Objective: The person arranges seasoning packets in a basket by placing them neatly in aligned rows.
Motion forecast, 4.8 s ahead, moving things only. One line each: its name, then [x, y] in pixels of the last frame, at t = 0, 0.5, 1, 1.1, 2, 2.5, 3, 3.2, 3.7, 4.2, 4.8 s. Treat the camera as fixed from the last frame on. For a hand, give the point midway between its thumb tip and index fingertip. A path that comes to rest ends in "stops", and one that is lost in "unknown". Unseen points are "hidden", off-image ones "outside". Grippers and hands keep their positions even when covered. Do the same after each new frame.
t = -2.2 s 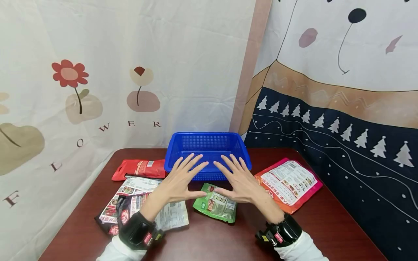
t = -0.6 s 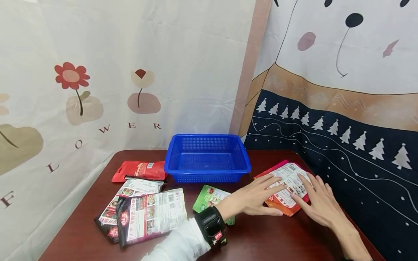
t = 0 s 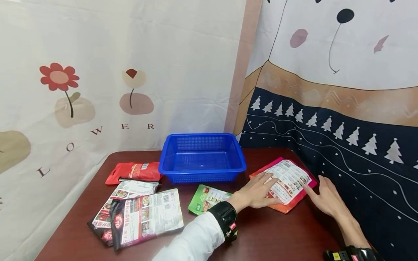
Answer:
red and orange seasoning pouch: [285, 183] [284, 183] [285, 184] [285, 184] [293, 179] [300, 169] [271, 161] [255, 157] [226, 147] [223, 144] [217, 164]
left hand: [282, 191] [267, 182] [266, 186] [267, 186] [266, 178] [270, 173] [242, 168] [226, 167] [197, 161] [192, 158] [190, 149]
right hand: [317, 180] [315, 183] [313, 181] [313, 181] [321, 171] [329, 162] [299, 149] [286, 145] [258, 133] [254, 130] [240, 143]

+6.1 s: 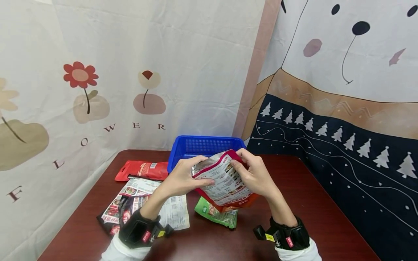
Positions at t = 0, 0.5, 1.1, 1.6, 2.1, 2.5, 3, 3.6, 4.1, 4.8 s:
red and orange seasoning pouch: [224, 181] [224, 181] [217, 169] [212, 148] [204, 131] [203, 129] [209, 132] [211, 134] [217, 134] [218, 151]
left hand: [215, 174] [214, 174] [202, 163] [188, 146] [179, 139] [179, 139] [185, 142] [187, 143] [187, 142] [194, 152]
right hand: [232, 163] [231, 162] [240, 150] [254, 140] [251, 139] [237, 143] [235, 141] [236, 143] [245, 139] [241, 146]

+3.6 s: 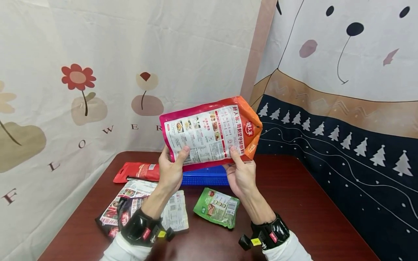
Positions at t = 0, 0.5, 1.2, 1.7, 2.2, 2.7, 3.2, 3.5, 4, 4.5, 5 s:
red and orange seasoning pouch: [210, 134] [216, 134] [217, 151] [217, 153] [218, 153] [217, 153] [212, 141] [209, 138] [212, 136] [211, 139] [214, 139]
left hand: [186, 143] [185, 142] [193, 153] [202, 167] [203, 166] [202, 166] [199, 158] [196, 153] [193, 150] [193, 151] [203, 154]
right hand: [235, 143] [243, 138] [239, 146] [238, 148] [239, 149] [239, 148] [250, 138] [245, 139] [231, 141] [226, 142] [233, 140]

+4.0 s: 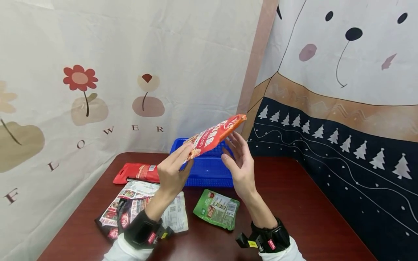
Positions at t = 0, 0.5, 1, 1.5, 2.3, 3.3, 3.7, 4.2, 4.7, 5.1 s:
red and orange seasoning pouch: [212, 137] [211, 140] [214, 140] [216, 139] [236, 133] [250, 128] [255, 128] [253, 133] [248, 143] [244, 148]
left hand: [193, 151] [194, 152] [203, 156] [206, 157] [183, 144] [172, 159] [171, 159] [172, 160] [175, 160] [176, 161]
right hand: [231, 143] [226, 143] [233, 142] [235, 142] [254, 137] [266, 133] [268, 132] [264, 136] [258, 143] [253, 147]

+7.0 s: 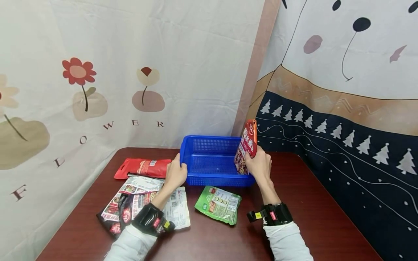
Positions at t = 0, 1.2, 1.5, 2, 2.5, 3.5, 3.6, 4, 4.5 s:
black, purple and white seasoning pouch: [168, 209] [168, 209] [168, 209] [168, 209] [168, 209] [168, 209] [168, 209] [152, 214] [152, 217]
left hand: [181, 157] [178, 150] [173, 146] [162, 144] [154, 151] [147, 196] [147, 200] [146, 205] [146, 206]
right hand: [252, 149] [255, 131] [244, 134] [214, 149] [179, 179] [162, 200] [161, 201] [162, 203] [163, 204]

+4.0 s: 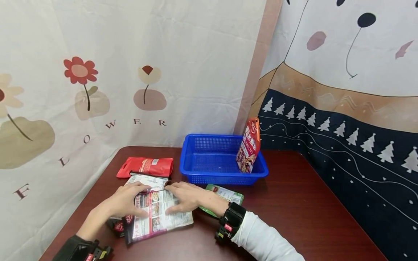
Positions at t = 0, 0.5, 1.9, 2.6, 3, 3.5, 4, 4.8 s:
black, purple and white seasoning pouch: [157, 213] [157, 216] [171, 209] [197, 169] [207, 162] [214, 167] [216, 167] [218, 141]
left hand: [149, 203] [149, 205] [164, 187] [192, 152] [207, 146] [210, 151] [214, 151] [192, 126]
right hand: [165, 201] [166, 202] [181, 195] [210, 167] [225, 159] [229, 161] [231, 160] [239, 145]

